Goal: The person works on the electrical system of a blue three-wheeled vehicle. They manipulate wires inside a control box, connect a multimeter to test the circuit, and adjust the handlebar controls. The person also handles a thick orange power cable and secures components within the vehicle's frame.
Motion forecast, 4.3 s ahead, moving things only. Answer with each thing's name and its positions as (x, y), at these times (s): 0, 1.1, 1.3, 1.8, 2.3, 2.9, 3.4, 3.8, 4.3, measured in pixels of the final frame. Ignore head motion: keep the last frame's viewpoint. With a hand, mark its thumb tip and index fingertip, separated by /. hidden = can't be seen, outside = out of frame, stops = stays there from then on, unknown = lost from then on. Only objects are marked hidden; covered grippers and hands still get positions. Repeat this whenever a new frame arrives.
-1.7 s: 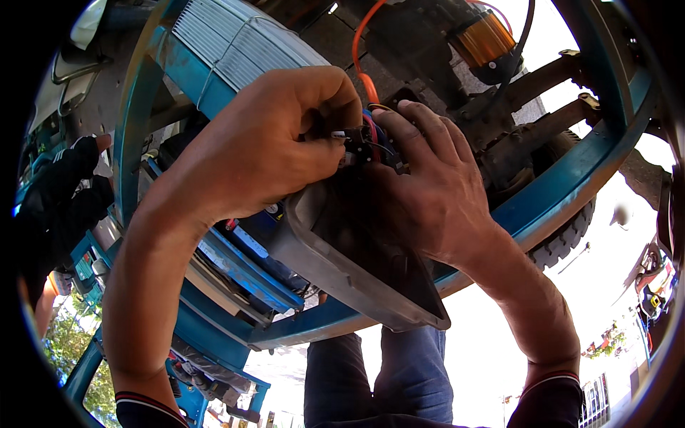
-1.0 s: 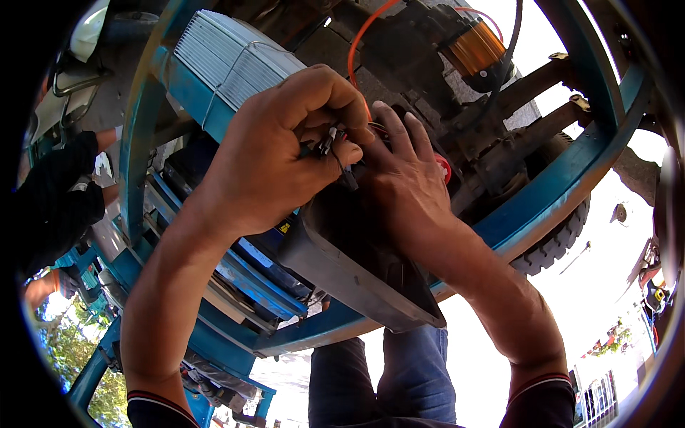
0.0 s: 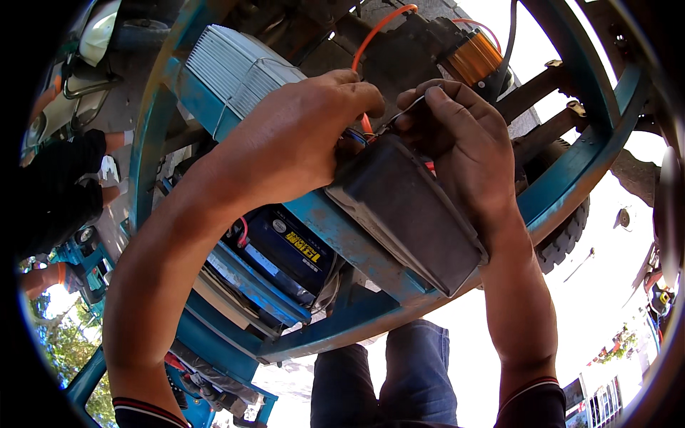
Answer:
dark plastic junction box lid: (407, 214) (362, 263) stops
bundle of multicolored wires with connectors: (369, 136) (376, 170) (373, 169) (372, 169) (379, 161) (380, 166) (366, 162) stops
left hand: (351, 147)/(376, 110) (330, 191)/(377, 160) (330, 192)/(370, 157) (333, 191)/(375, 156) (341, 192)/(386, 147) (408, 134)/(398, 128) (372, 118)/(380, 98) (358, 138)/(371, 123) (353, 144)/(365, 129)
right hand: (439, 91)/(413, 94) (396, 157)/(395, 140) (396, 157)/(395, 150) (406, 159)/(396, 158) (417, 150)/(412, 113) (406, 156)/(407, 132) (416, 149)/(405, 130) (396, 153)/(393, 132) (385, 155)/(383, 137)

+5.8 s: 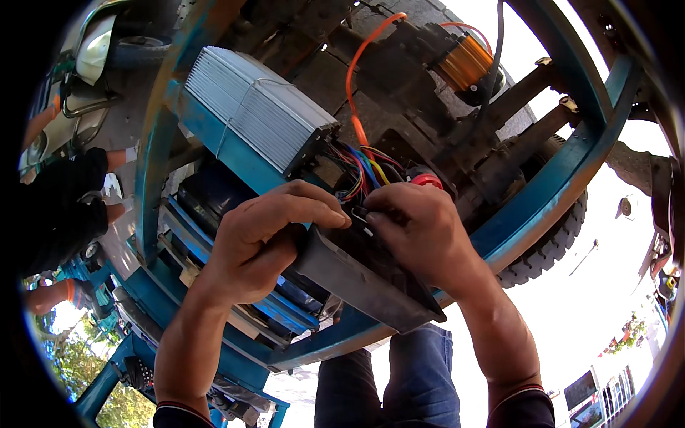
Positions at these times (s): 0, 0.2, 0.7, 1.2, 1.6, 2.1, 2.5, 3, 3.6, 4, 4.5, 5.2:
dark plastic junction box lid: (362, 280) (365, 279) (404, 236) (394, 200) (424, 225) (414, 196) stops
bundle of multicolored wires with connectors: (362, 173) (365, 160) (397, 175) hidden hidden hidden hidden hidden hidden hidden hidden hidden
left hand: (281, 247)/(330, 228) (289, 241)/(329, 210) (372, 237)/(358, 143) (430, 147)/(386, 123) (434, 169)/(398, 125) outside/(294, 425) outside outside outside outside/(182, 427) outside/(186, 426) outside
right hand: (377, 214)/(373, 202) (362, 209)/(364, 201) (512, 164)/(493, 158) (446, 200)/(447, 177) (464, 189)/(473, 157) (322, 410)/(318, 392) outside outside outside/(212, 423) (214, 424)/(206, 418) outside outside

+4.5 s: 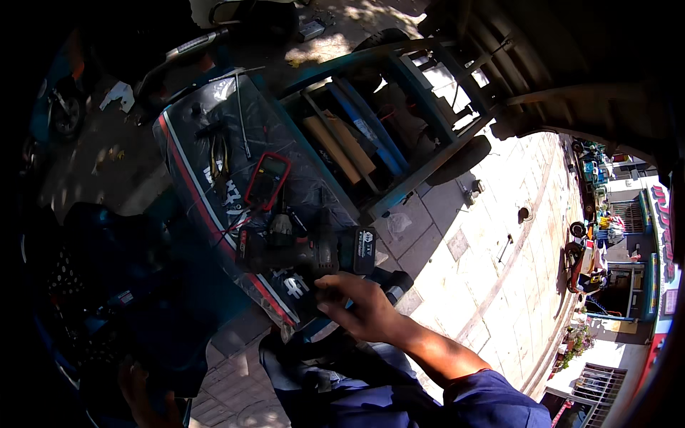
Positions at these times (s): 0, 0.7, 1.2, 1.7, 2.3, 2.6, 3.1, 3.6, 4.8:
dark plastic junction box lid: (444, 108) (444, 108) (444, 108) (444, 108) (441, 115) (435, 122) (431, 123) (431, 123) (442, 113)
left hand: (170, 392)/(137, 365) (391, 278)/(374, 264) (370, 260)/(352, 242) (413, 181)/(392, 171) (441, 96)/(436, 93) (436, 102)/(428, 104) (429, 106)/(423, 107) (430, 108)/(425, 106) (436, 97)/(434, 94)
right hand: (324, 306)/(318, 283) (470, 200)/(466, 198) (462, 168)/(457, 168) (454, 114)/(451, 115) (440, 110)/(436, 119) (442, 116)/(436, 118) (445, 121)/(438, 122) (444, 125)/(439, 125) (443, 108)/(440, 108)

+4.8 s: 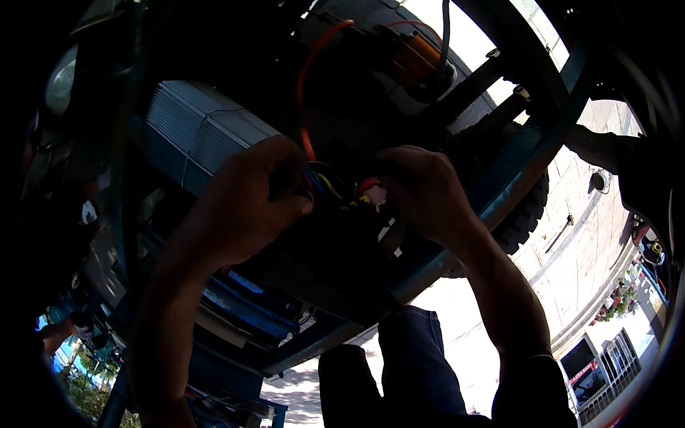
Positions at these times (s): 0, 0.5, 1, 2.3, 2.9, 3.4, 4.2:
dark plastic junction box lid: (326, 273) (326, 273) (326, 273) (326, 273) (326, 273) (326, 273) (350, 245)
bundle of multicolored wires with connectors: (324, 184) (313, 182) (322, 194) (317, 201) (327, 190) (319, 195) (352, 185)
white plastic wire connector: hidden hidden hidden hidden hidden (326, 164) (355, 182)
left hand: (304, 207)/(300, 179) (308, 225)/(318, 157) (303, 230)/(298, 185) (319, 232)/(305, 185) (322, 239)/(290, 209) (312, 238)/(287, 212) (335, 187)/(349, 176)
right hand: (379, 174)/(376, 161) (329, 166)/(334, 155) (311, 157)/(313, 149) (315, 172)/(317, 154) (330, 160)/(331, 151) (349, 158)/(355, 151) (366, 188)/(364, 178)

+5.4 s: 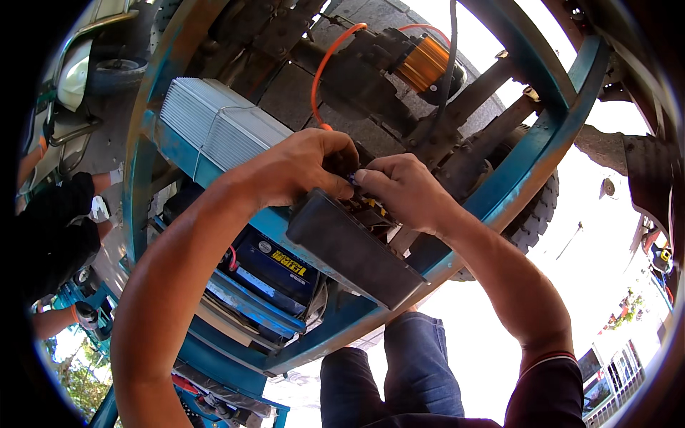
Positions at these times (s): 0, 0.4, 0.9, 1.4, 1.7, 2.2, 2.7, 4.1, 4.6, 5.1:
dark plastic junction box lid: (355, 248) (355, 248) (355, 248) (355, 248) (355, 248) (355, 248) (355, 248) (365, 218) (361, 205) (367, 205)
bundle of multicolored wires with connectors: (359, 187) (353, 193) (345, 196) (344, 200) (343, 203) (354, 197) (363, 190) hidden hidden hidden
white plastic wire connector: hidden hidden (384, 137) (375, 159) (377, 168) (381, 183) hidden hidden hidden hidden
left hand: (350, 194)/(355, 173) (349, 189)/(351, 178) (337, 197)/(343, 181) (325, 209)/(339, 194) (321, 208)/(335, 197) (343, 200)/(350, 185) (351, 189)/(354, 176) (341, 123)/(348, 124) (370, 166)/(337, 131) (371, 176)/(324, 136)
right hand: (360, 178)/(368, 190) (352, 178)/(366, 190) (394, 124)/(384, 157) (375, 162)/(375, 147) (383, 195)/(382, 157) (401, 191)/(400, 180) (392, 193)/(392, 187) (399, 231)/(405, 201) (397, 192)/(410, 185) (396, 193)/(406, 169)

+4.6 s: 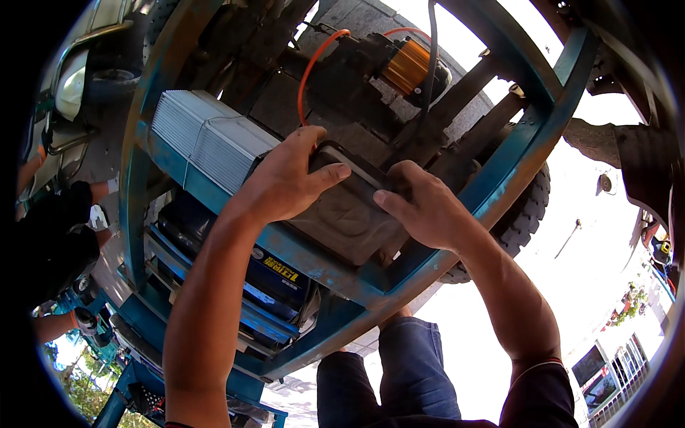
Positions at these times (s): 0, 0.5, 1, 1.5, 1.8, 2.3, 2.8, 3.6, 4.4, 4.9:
dark plastic junction box lid: (342, 209) (349, 209) (347, 205) (352, 206) (350, 210) (342, 203) (250, 302) hidden hidden hidden
left hand: (351, 170)/(320, 137) (353, 179)/(308, 142) (340, 201)/(305, 149) (337, 207)/(297, 146) (331, 203)/(306, 133) (273, 298)/(245, 265) (307, 416)/(290, 396) outside outside outside
right hand: (380, 195)/(394, 188) (379, 196)/(390, 172) (384, 199)/(374, 170) (396, 204)/(382, 170) (403, 225)/(395, 173) (391, 208)/(398, 188) (306, 348)/(316, 343) outside/(244, 423) outside (198, 420)/(192, 414)

